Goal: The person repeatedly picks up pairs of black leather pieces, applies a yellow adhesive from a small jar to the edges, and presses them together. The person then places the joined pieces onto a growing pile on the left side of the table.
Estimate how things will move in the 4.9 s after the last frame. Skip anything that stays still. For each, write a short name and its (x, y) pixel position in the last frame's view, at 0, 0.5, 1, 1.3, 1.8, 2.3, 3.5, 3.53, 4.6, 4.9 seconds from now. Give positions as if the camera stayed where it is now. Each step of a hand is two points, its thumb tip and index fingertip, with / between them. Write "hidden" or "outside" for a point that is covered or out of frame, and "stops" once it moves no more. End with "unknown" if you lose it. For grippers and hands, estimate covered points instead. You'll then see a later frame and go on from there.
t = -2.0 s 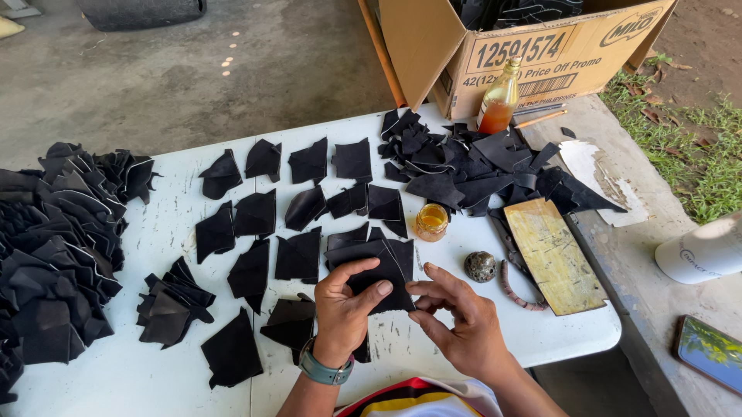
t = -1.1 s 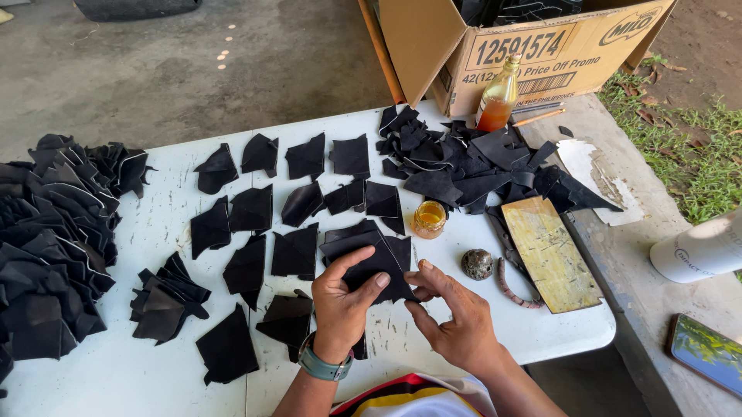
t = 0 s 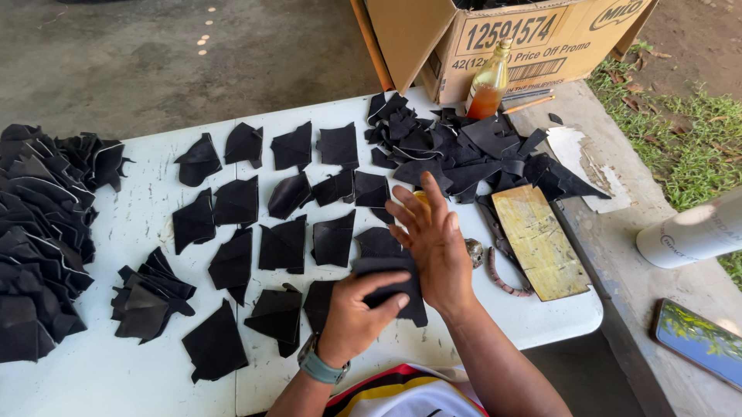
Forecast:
black leather piece: (391, 285) (364, 277) (371, 284) (383, 282) (388, 290) (385, 287) (382, 278) (383, 279) (374, 273) (375, 272)
left hand: (407, 298)/(407, 274) (368, 290)/(361, 254) (369, 299)/(369, 258) (384, 291)/(383, 257) (386, 302)/(390, 263) (381, 299)/(383, 263) (384, 294)/(379, 257) (384, 294)/(380, 257) (375, 288)/(371, 248) (376, 287)/(372, 248)
right hand: (458, 215)/(424, 177) (440, 236)/(437, 201) (425, 234)/(429, 205) (458, 298)/(429, 259) (434, 279)/(421, 227) (431, 303)/(418, 262) (443, 261)/(433, 235) (446, 274)/(431, 245) (418, 345)/(402, 312) (414, 343)/(403, 305)

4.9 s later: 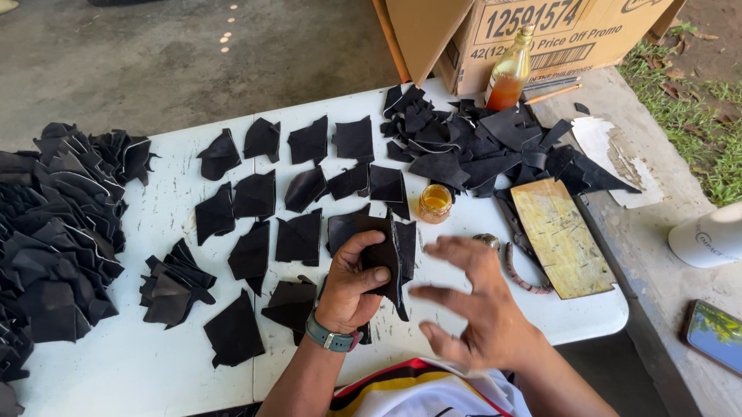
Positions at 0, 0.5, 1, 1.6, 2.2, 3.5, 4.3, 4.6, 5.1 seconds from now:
left hand: (385, 275)/(381, 237) (378, 269)/(372, 231) (377, 263)/(369, 227) (375, 259)/(366, 224) (376, 267)/(369, 230) (379, 278)/(371, 243) (373, 270)/(359, 248) (371, 271)/(352, 260) (367, 263)/(347, 256)
right hand: (422, 329)/(410, 293) (429, 351)/(408, 315) (395, 313)/(401, 285) (389, 307)/(406, 297) (393, 336)/(398, 272) (409, 343)/(403, 283) (406, 306)/(408, 287) (397, 315)/(405, 271) (407, 334)/(410, 292)

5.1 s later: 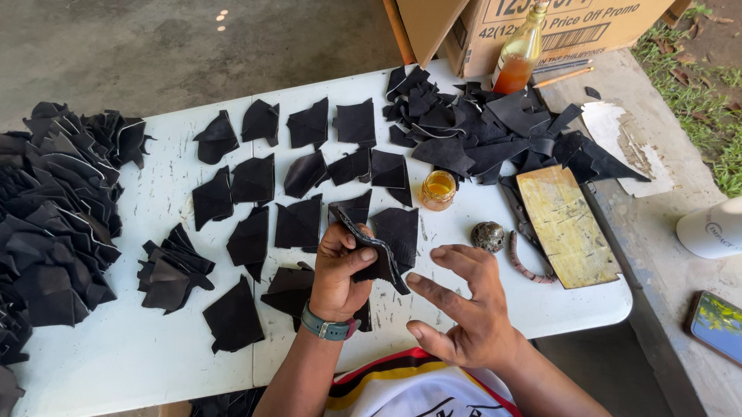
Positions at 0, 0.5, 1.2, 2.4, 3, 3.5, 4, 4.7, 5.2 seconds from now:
black leather piece: (372, 250) (371, 251) (385, 274) (470, 243) (486, 241) (477, 248) stops
black leather piece: (165, 284) (165, 284) (165, 284) (165, 284) (165, 284) (165, 284) (185, 265) (175, 270) (314, 250)
round mottled stone: (488, 237) (488, 237) hidden (503, 198) (514, 185) (503, 193) stops
left hand: (370, 255)/(349, 247) (370, 254)/(350, 245) (374, 294)/(374, 258) (468, 243)/(473, 223) (494, 262)/(494, 242) (190, 275)/(167, 259) (198, 271)/(162, 264) (182, 270)/(168, 268) (317, 251)/(302, 230)
right hand: (410, 327)/(414, 285) (418, 348)/(409, 309) (411, 270)/(405, 223) (502, 218)/(515, 164) (511, 202)/(527, 150) (480, 198)/(498, 174) (426, 215)/(442, 175) (425, 226)/(439, 180) (355, 260)/(347, 209)

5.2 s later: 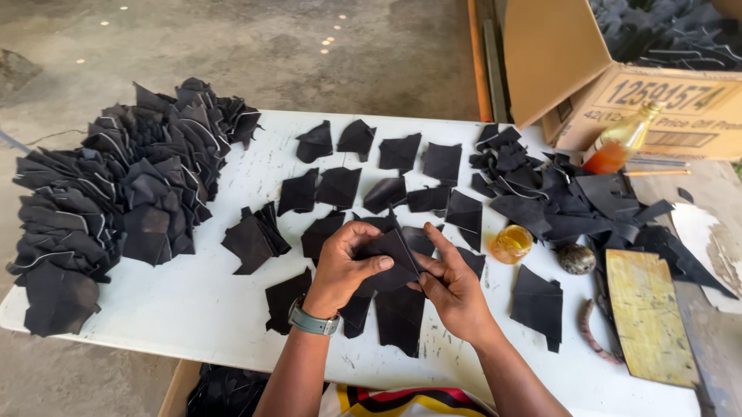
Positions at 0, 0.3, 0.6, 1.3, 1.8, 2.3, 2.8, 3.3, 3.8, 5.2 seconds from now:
black leather piece: (388, 259) (400, 261) (403, 261) (464, 293) (507, 375) (462, 281) (462, 272) (511, 371) (479, 303) (471, 306)
left hand: (392, 261)/(380, 238) (404, 264)/(390, 241) (409, 259)/(392, 244) (455, 316)/(475, 307) (475, 387)/(470, 386) (453, 296)/(457, 265) (473, 296)/(471, 267) (483, 384)/(493, 386) (470, 315)/(478, 282) (458, 314)/(470, 286)
right hand: (422, 279)/(426, 229) (432, 278)/(439, 229) (436, 287)/(441, 233) (527, 256)/(548, 224) (504, 266)/(514, 241) (554, 296)/(552, 262) (493, 305)/(518, 258) (616, 300)/(655, 263) (594, 347)/(557, 288) (531, 302)/(545, 251)

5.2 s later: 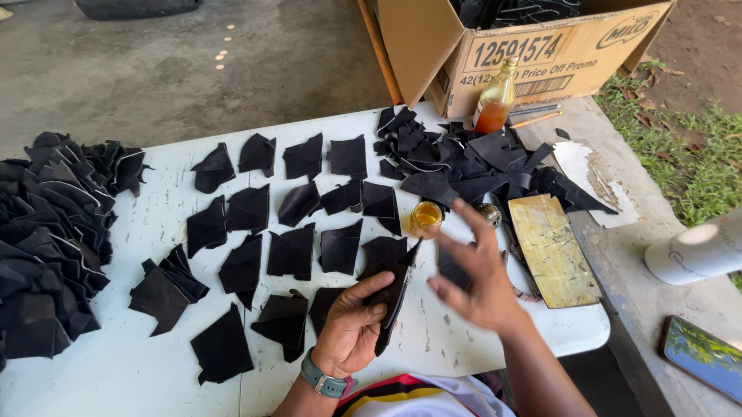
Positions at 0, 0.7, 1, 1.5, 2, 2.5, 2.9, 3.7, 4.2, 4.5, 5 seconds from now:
black leather piece: (392, 295) (378, 284) (388, 274) (388, 278) (388, 277) (385, 284) (385, 280) (384, 281) (389, 301) (386, 306) (375, 293)
left hand: (381, 307)/(387, 277) (370, 296)/(372, 265) (381, 294)/(380, 257) (381, 298)/(380, 261) (381, 298)/(380, 262) (375, 298)/(376, 262) (377, 293)/(377, 259) (374, 294)/(376, 262) (376, 312)/(382, 282) (376, 313)/(383, 284) (387, 312)/(396, 289)
right hand: (433, 280)/(437, 229) (434, 247)/(431, 222) (440, 335)/(417, 290) (423, 329)/(405, 284) (415, 325)/(408, 271) (412, 302)/(404, 253) (406, 325)/(397, 289) (402, 360)/(392, 310) (418, 310)/(416, 264) (421, 301)/(422, 258) (427, 314)/(414, 283)

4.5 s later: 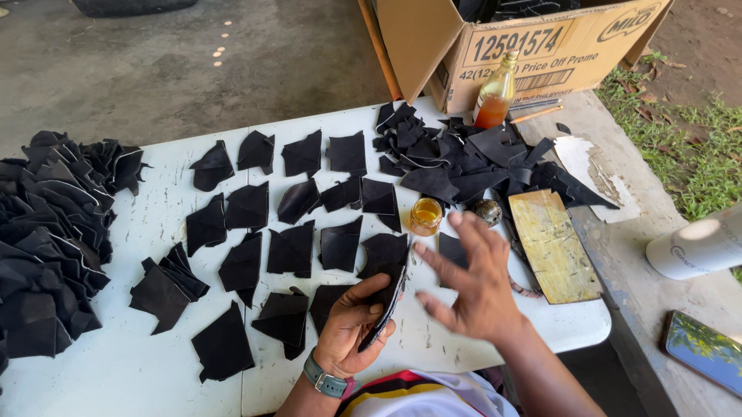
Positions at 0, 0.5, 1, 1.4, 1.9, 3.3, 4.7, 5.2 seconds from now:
black leather piece: (386, 299) (375, 286) (365, 295) (367, 289) (368, 287) (378, 288) (416, 290) (415, 278)
left hand: (377, 307)/(383, 277) (387, 305)/(396, 282) (362, 304)/(364, 275) (358, 297)/(361, 269) (361, 295)/(365, 266) (367, 300)/(372, 269) (420, 303)/(404, 259) (419, 278)/(412, 257)
right hand: (421, 293)/(421, 251) (427, 307)/(414, 275) (453, 249)/(447, 220) (437, 230)/(428, 213) (415, 284)/(397, 241) (411, 314)/(390, 277) (513, 260)/(528, 220) (447, 276)/(456, 213)

